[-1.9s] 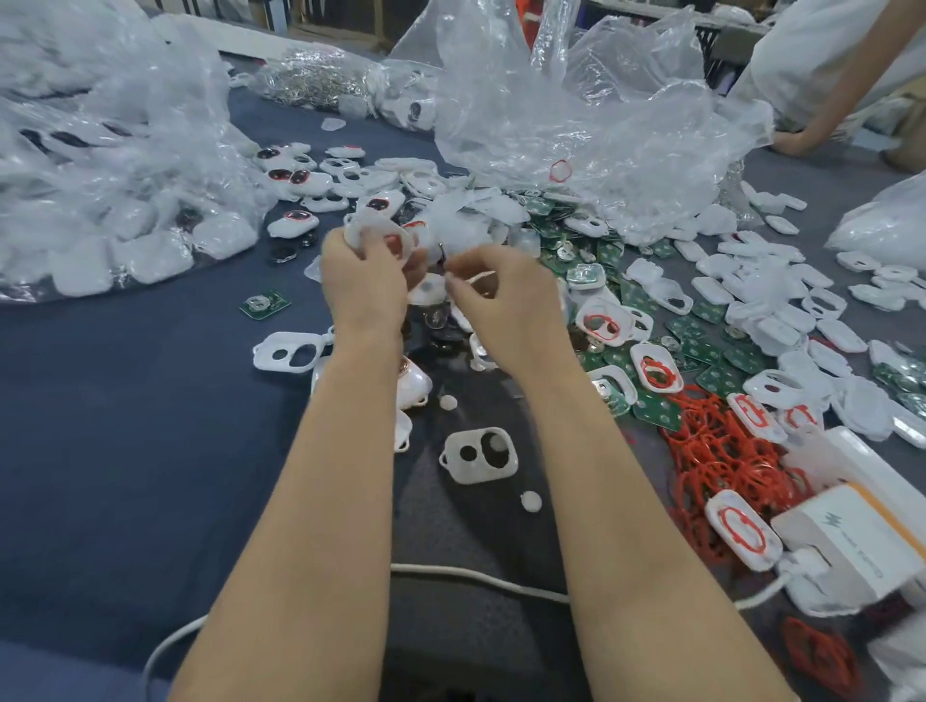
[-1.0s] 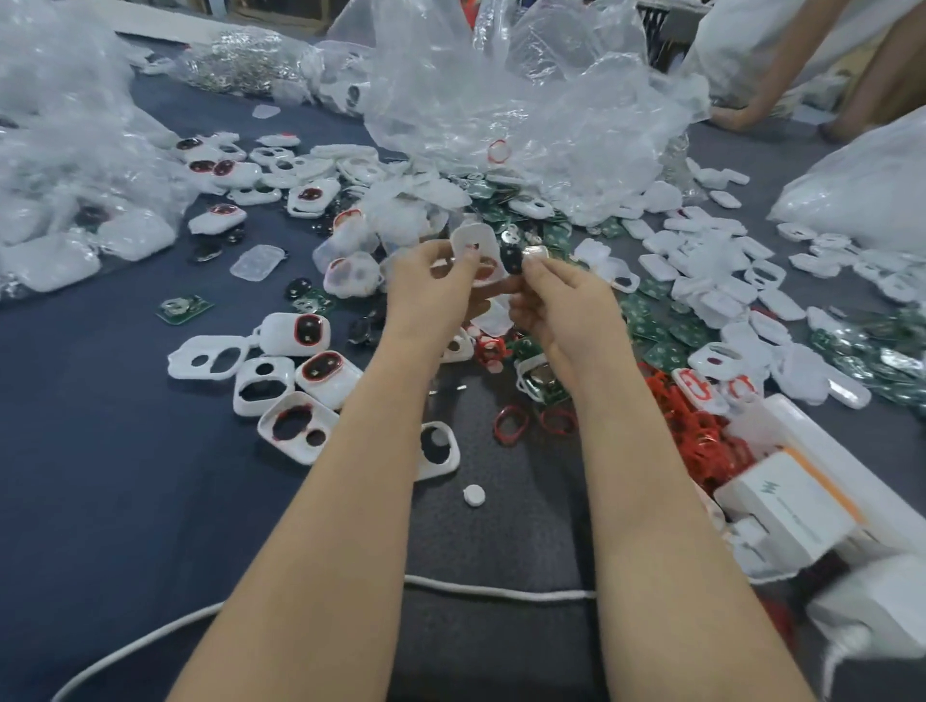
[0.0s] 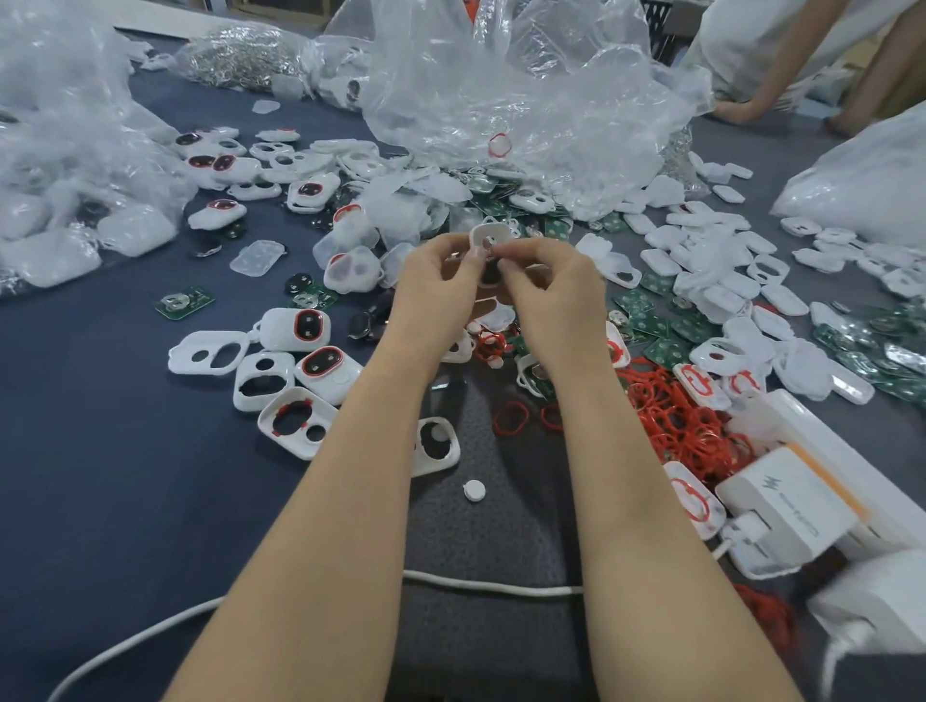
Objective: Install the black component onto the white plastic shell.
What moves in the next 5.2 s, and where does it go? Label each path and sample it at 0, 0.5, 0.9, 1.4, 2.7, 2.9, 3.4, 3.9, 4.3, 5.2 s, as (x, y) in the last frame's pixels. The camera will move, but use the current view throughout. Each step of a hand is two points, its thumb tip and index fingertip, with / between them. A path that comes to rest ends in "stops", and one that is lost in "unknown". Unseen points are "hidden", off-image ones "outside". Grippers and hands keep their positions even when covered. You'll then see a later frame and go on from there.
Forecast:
white plastic shell with two holes: (491, 246) (494, 245) (494, 248) (503, 258) (500, 229) (497, 229) (481, 272) (479, 265) (495, 273) (492, 278)
black oval component: (492, 269) (498, 262) (491, 265) (495, 265) (500, 220) (496, 231) (487, 257) (482, 268) (500, 248) (497, 265)
left hand: (480, 248)/(492, 246) (482, 268)/(490, 238) (490, 271)/(500, 242) (471, 265)/(494, 246) (481, 229)/(466, 228) (479, 230)/(473, 219) (481, 245)/(503, 255) (461, 234)/(485, 248) (483, 240)/(492, 259) (490, 242)/(486, 264)
right hand: (505, 263)/(489, 249) (513, 255)/(504, 246) (507, 259)/(503, 255) (501, 268)/(499, 223) (514, 236)/(520, 229) (514, 231)/(517, 227) (495, 258)/(492, 219) (487, 271)/(482, 256) (513, 248)/(519, 245) (497, 262)/(501, 255)

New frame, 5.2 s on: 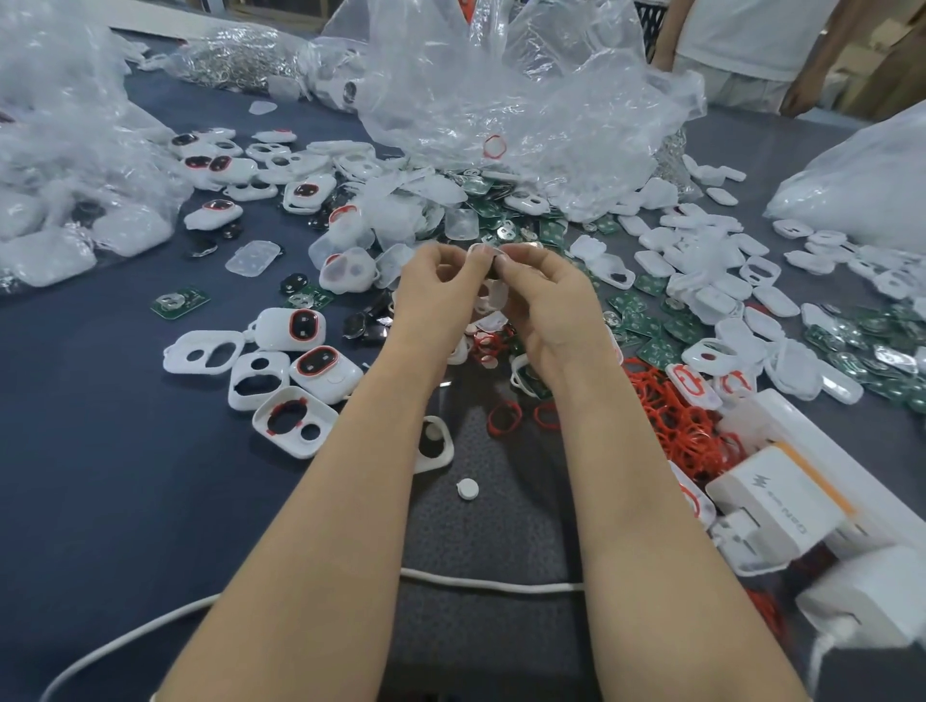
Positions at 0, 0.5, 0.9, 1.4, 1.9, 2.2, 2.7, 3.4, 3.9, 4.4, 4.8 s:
white plastic shell with two holes: (488, 278) (491, 278) (491, 289) (493, 283) (411, 243) (427, 247) (412, 242) (451, 249) (472, 240) (482, 241) (494, 244)
black oval component: (492, 265) (491, 271) (491, 275) (491, 270) (406, 235) (422, 239) (406, 232) (448, 240) (467, 231) (475, 235) (488, 236)
small round button: hidden hidden hidden hidden hidden hidden (462, 314) (501, 253) (484, 257) hidden hidden
left hand: (485, 242)/(481, 265) (491, 260)/(492, 266) (483, 253)/(488, 277) (485, 268)/(494, 264) (401, 242)/(402, 227) (418, 246)/(414, 236) (405, 239)/(397, 233) (442, 245)/(439, 237) (471, 250)/(460, 236) (486, 256)/(475, 240) (497, 264)/(491, 240)
right hand: (493, 263)/(497, 256) (499, 266)/(510, 260) (494, 267)/(503, 261) (502, 267)/(512, 266) (469, 320)/(457, 312) (475, 312)/(477, 303) (477, 306)/(468, 303) (509, 254)/(503, 248) (496, 256)/(491, 253) (498, 251)/(510, 236) (499, 250)/(505, 247)

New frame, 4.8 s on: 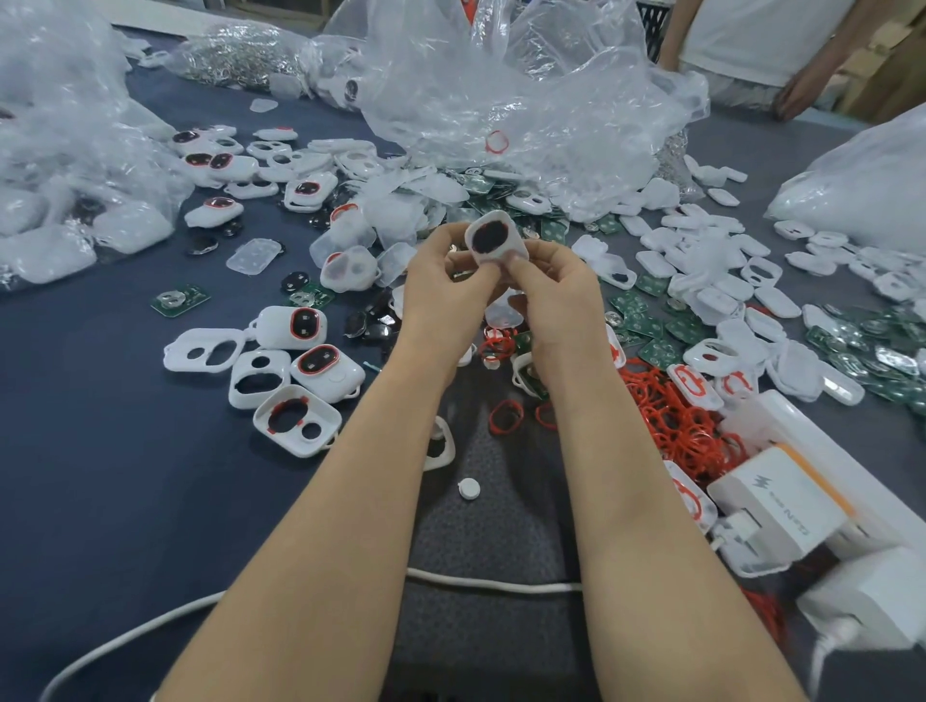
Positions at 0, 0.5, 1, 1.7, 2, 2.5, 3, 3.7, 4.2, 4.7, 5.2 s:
white plastic shell with two holes: (496, 243) (486, 250) (442, 253) (464, 258) (464, 258) (474, 262) (478, 269) (499, 286) (502, 277) (445, 250) (441, 250)
black oval component: (491, 236) (483, 243) (438, 246) (460, 251) (458, 251) (465, 255) (472, 259) (487, 264) (498, 268) (443, 241) (437, 240)
translucent plastic liner: (502, 308) (502, 308) (496, 286) (523, 252) (524, 244) (481, 251) (516, 251) (502, 283) (502, 275) (445, 250) (441, 250)
left hand: (499, 264)/(493, 240) (481, 263)/(487, 239) (443, 264)/(444, 243) (465, 270)/(464, 244) (464, 266)/(463, 246) (450, 244)/(474, 249) (434, 227)/(473, 252) (487, 245)/(514, 272) (499, 284)/(503, 259) (438, 253)/(445, 234) (440, 247)/(434, 232)
right hand: (502, 250)/(507, 247) (496, 249)/(500, 254) (492, 293)/(518, 287) (556, 239)/(515, 247) (526, 266)/(519, 245) (499, 260)/(500, 252) (532, 252)/(539, 241) (509, 265)/(507, 255) (510, 261)/(513, 256) (557, 270)/(541, 260) (565, 279)/(553, 248)

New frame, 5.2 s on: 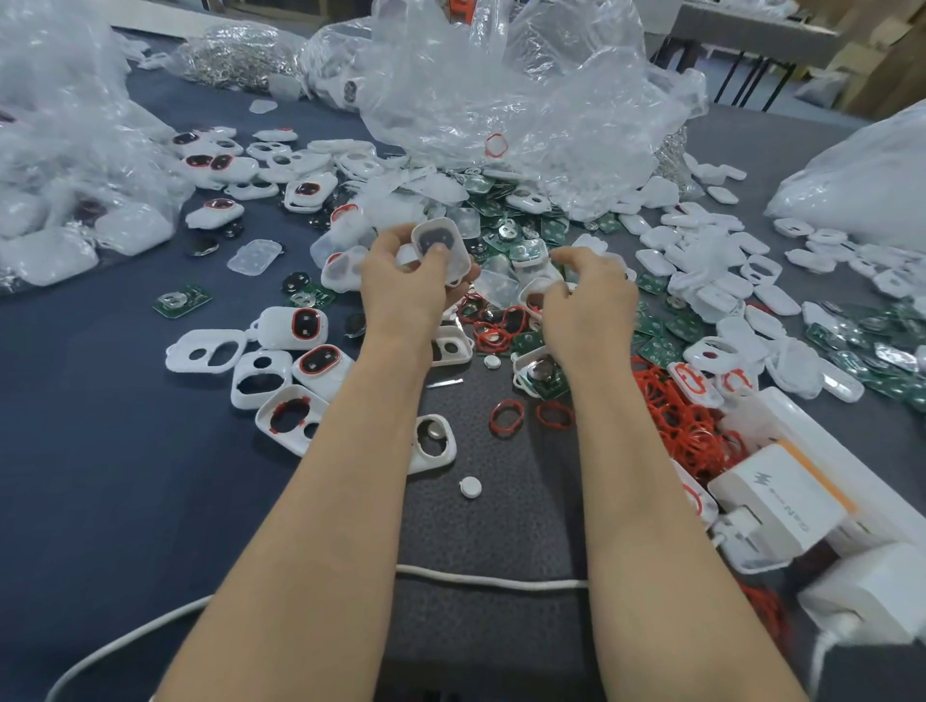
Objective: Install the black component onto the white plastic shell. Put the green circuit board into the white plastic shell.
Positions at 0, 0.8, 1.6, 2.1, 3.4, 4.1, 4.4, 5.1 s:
white plastic shell with two holes: (441, 250) (446, 254) (459, 261) (460, 262) (473, 266) (493, 279) (492, 282) (495, 272)
black oval component: (437, 240) (441, 247) (455, 254) (455, 253) (468, 254) hidden hidden hidden
translucent plastic liner: (441, 250) (446, 253) (459, 259) (460, 261) (473, 266) hidden hidden hidden
green circuit board: hidden hidden (508, 323) (505, 318) (524, 254) (493, 272) (492, 275) (494, 265)
left hand: (440, 247)/(434, 232) (442, 253)/(443, 238) (454, 258)/(459, 245) (452, 262)/(457, 248) (431, 226)/(470, 246) (448, 217)/(500, 259) (449, 221)/(498, 261) (496, 269)/(501, 256)
right hand: (565, 278)/(553, 247) (532, 260)/(532, 260) (494, 308)/(509, 289) (482, 336)/(491, 299) (529, 248)/(547, 218) (506, 262)/(489, 244) (506, 262)/(486, 244) (506, 257)/(503, 236)

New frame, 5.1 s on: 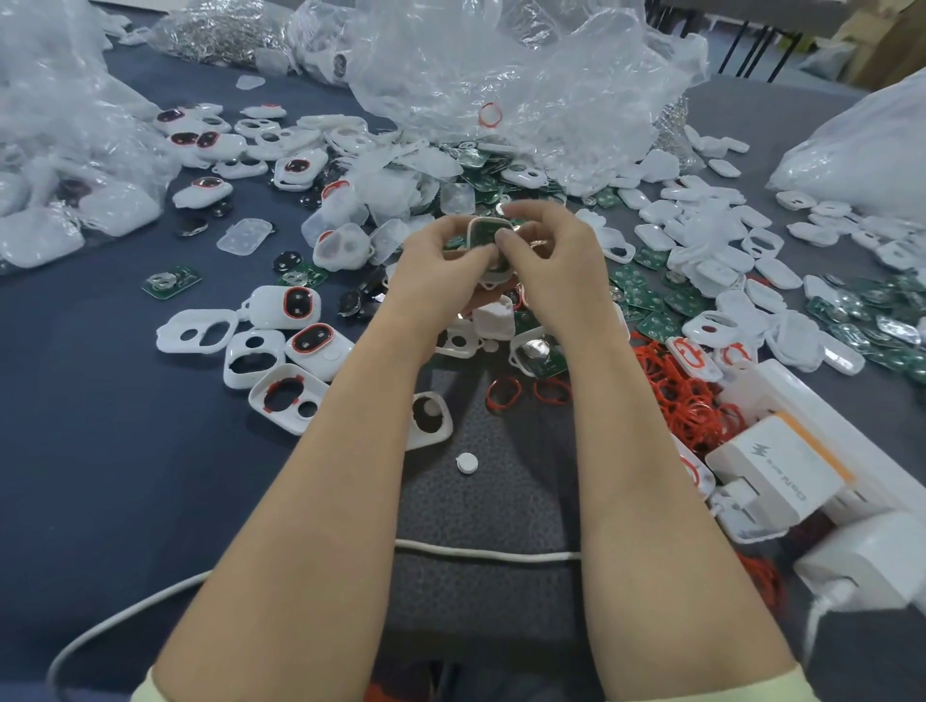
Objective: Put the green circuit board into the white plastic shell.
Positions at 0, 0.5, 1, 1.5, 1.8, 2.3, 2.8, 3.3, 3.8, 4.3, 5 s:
white plastic shell with two holes: (491, 248) (499, 243) (489, 241) (488, 241) (445, 230) (454, 229) (463, 235) (467, 235) (472, 237) (443, 229) (452, 234)
green circuit board: (489, 240) (499, 236) (488, 233) (488, 232) (445, 226) (453, 224) (461, 232) (465, 229) (472, 229) (441, 225) (451, 229)
white plastic back cover: (493, 318) (493, 318) (493, 318) (493, 318) (492, 313) (520, 239) (526, 263) (505, 261) (507, 263) (505, 275) (520, 266)
left hand: (491, 244)/(497, 231) (502, 247)/(507, 224) (494, 245)/(497, 218) (490, 243)/(496, 218) (447, 232)/(442, 208) (455, 225)/(455, 210) (430, 201)/(456, 216) (427, 196)/(469, 217) (431, 193)/(472, 217) (443, 225)/(434, 213) (458, 238)/(450, 214)
right hand: (502, 231)/(498, 210) (509, 226)/(510, 219) (504, 223)/(496, 209) (504, 227)/(499, 207) (464, 323)/(478, 300) (523, 232)/(528, 215) (526, 247)/(527, 207) (461, 244)/(482, 234) (468, 242)/(486, 238) (514, 227)/(501, 202) (513, 267)/(517, 245)

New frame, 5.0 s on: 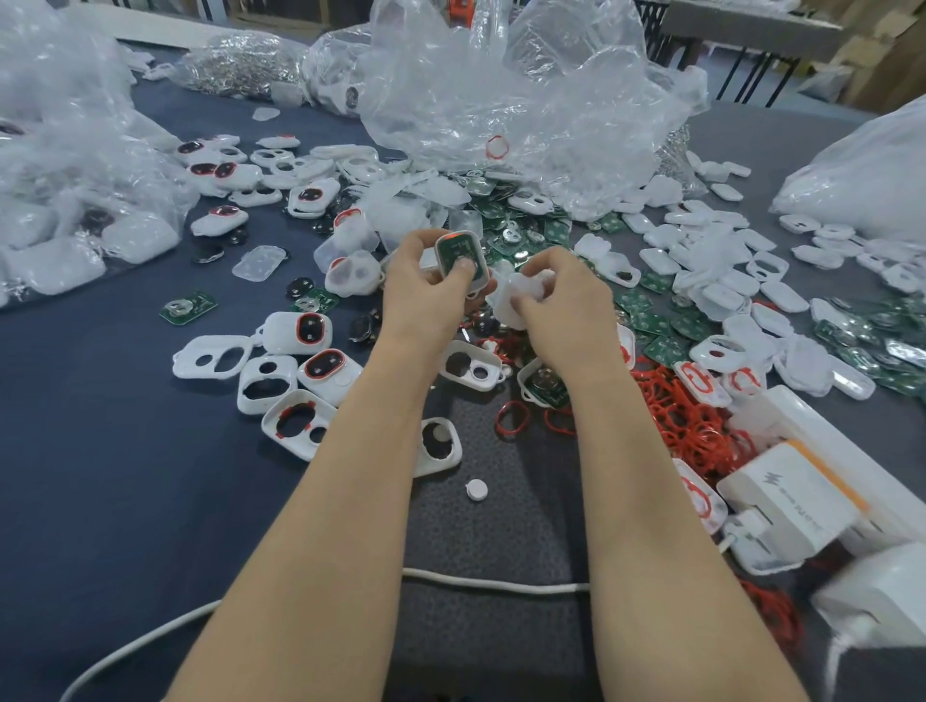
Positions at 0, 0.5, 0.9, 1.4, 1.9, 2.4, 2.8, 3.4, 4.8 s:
white plastic back cover: (527, 291) (517, 254) (504, 255) (489, 258) (558, 228) (499, 230) (457, 244) (458, 243) (473, 259)
left hand: (466, 265)/(458, 242) (455, 254)/(451, 243) (476, 262)/(460, 243) (473, 267)/(456, 244) (460, 256)/(446, 239) (455, 253)/(443, 236) (414, 228)/(451, 236) (432, 242)/(452, 231) (454, 242)/(471, 233)
right hand: (520, 293)/(524, 271) (532, 259)/(534, 234) (523, 262)/(524, 257) (482, 267)/(495, 249) (547, 230)/(557, 236) (491, 247)/(508, 231) (456, 264)/(470, 236) (451, 260)/(461, 249) (479, 275)/(484, 267)

